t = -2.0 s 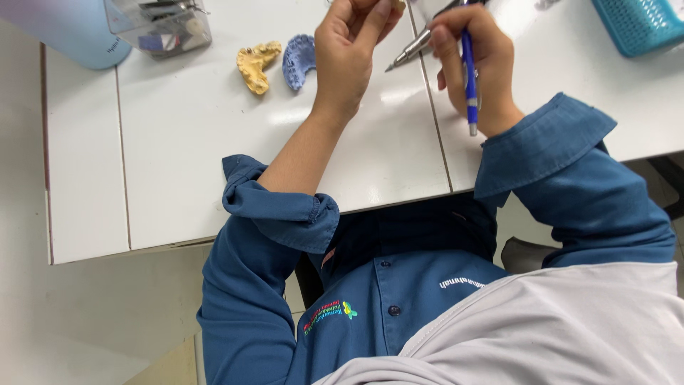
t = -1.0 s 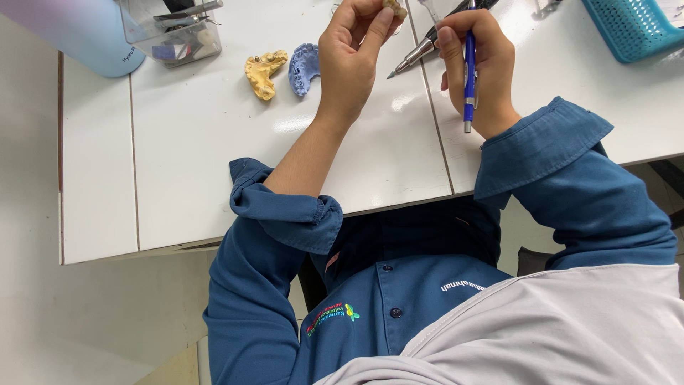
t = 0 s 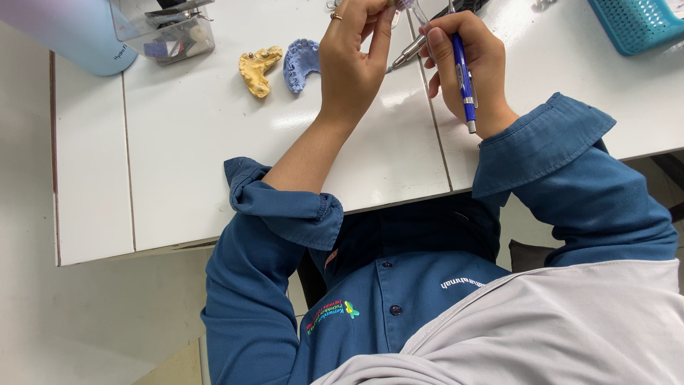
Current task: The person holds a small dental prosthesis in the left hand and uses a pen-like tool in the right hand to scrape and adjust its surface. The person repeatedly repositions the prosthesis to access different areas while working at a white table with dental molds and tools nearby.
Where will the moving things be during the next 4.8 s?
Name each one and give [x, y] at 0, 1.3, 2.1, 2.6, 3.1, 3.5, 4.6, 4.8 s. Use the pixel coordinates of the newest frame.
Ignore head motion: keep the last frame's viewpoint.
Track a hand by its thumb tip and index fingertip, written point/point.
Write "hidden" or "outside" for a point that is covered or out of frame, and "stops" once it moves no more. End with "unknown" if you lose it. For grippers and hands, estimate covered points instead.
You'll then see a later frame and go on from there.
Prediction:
small dental prosthesis: hidden [415, 18] [400, 22] [410, 19] [425, 32] [433, 42] stops
blue pen-like tool: [464, 77] [469, 70] [489, 68] [496, 86] [475, 83] [482, 76] [499, 94] [496, 95]
purple toothbrush: [421, 17] [433, 14] [469, 64] [530, 53] stops
left hand: [390, 12]/[388, 5] [406, 25]/[404, 17] [389, 17]/[401, 14] [403, 31]/[416, 21] [410, 43]/[426, 24] [418, 49]/[434, 30] [418, 43]/[425, 30] [414, 42]/[420, 33]
right hand: [429, 37]/[426, 35] [441, 27]/[438, 25] [484, 43]/[476, 43] [484, 29]/[473, 28] [436, 59]/[449, 44] [441, 42]/[441, 55] [444, 61]/[456, 55] [442, 61]/[452, 55]

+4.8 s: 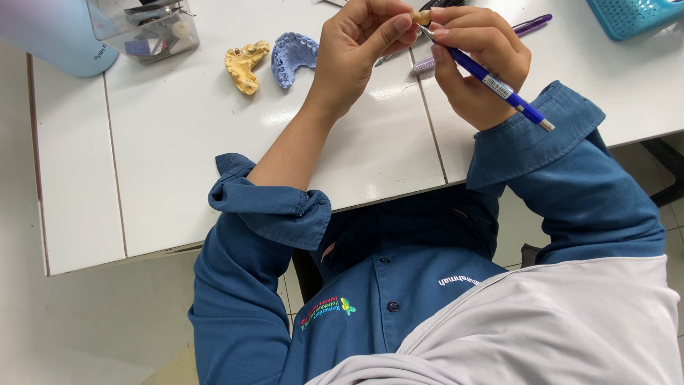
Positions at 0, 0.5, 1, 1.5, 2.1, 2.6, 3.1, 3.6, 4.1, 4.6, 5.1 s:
left hand: [400, 24]/[406, 14] [403, 23]/[407, 24] stops

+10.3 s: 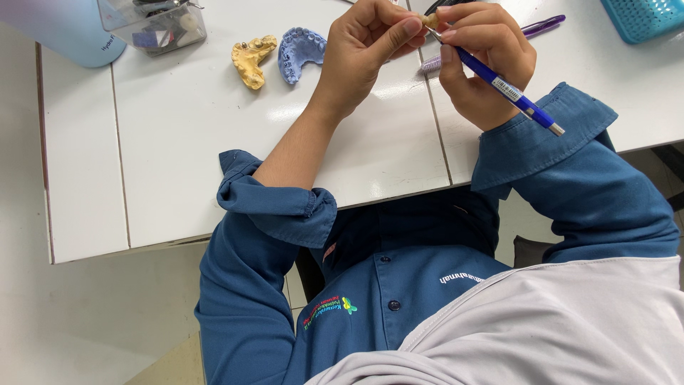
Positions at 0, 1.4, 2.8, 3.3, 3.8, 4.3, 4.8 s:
small dental prosthesis: [430, 20] [427, 20] [412, 16] [418, 16] [427, 18] stops
blue pen-like tool: [496, 80] [487, 77] [483, 73] [489, 71] [493, 76] [497, 74] [497, 72]
left hand: [409, 27]/[413, 28] [409, 25]/[407, 29] [403, 33]/[406, 11] [407, 31]/[412, 10] [415, 32]/[419, 13] stops

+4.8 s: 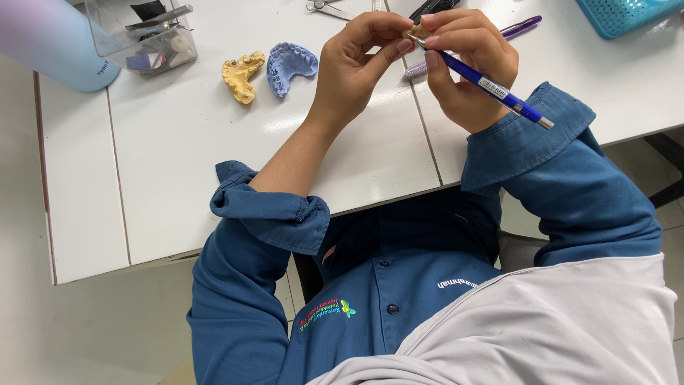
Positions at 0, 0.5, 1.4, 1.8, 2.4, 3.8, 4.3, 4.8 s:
small dental prosthesis: [415, 33] [415, 33] [415, 30] [414, 28] [416, 26] [419, 23] [421, 16] [423, 18]
blue pen-like tool: [482, 81] [482, 80] [478, 78] [479, 77] [481, 76] [487, 75] [489, 67] [489, 69]
left hand: [405, 47]/[408, 29] [404, 46]/[407, 28] [402, 44]/[405, 25] [401, 43]/[405, 23] [403, 39]/[406, 20] [405, 39]/[410, 19] [407, 30]/[415, 10] [407, 31]/[414, 11]
right hand: [426, 49]/[431, 43] [424, 49]/[432, 43] [422, 47]/[429, 41] [423, 47]/[429, 39] [425, 43]/[431, 36] [430, 40]/[436, 33] [431, 36]/[438, 26] [431, 36]/[437, 28]

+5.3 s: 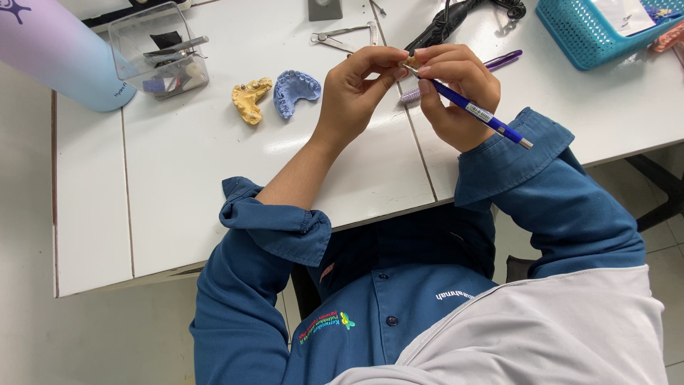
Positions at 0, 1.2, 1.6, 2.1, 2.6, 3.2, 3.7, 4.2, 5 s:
small dental prosthesis: [410, 62] [409, 65] [408, 65] [406, 64] [407, 62] [407, 60] [391, 80] [394, 76] [407, 65]
blue pen-like tool: [468, 106] [469, 110] [467, 108] [466, 107] [467, 107] [468, 106] [447, 125] [456, 122] [470, 112]
left hand: [397, 73]/[404, 59] [397, 75]/[402, 59] [396, 75]/[400, 59] [394, 75]/[398, 59] [395, 73]/[399, 57] [394, 72]/[400, 56] [382, 88]/[385, 73] [385, 84]/[385, 70] [400, 75]/[400, 59]
right hand: [419, 78]/[424, 72] [419, 79]/[424, 74] [417, 80]/[422, 74] [415, 79]/[419, 72] [417, 78]/[420, 71] [418, 76]/[422, 71] [404, 96]/[407, 92] [413, 94]/[416, 85] [421, 88]/[426, 76]

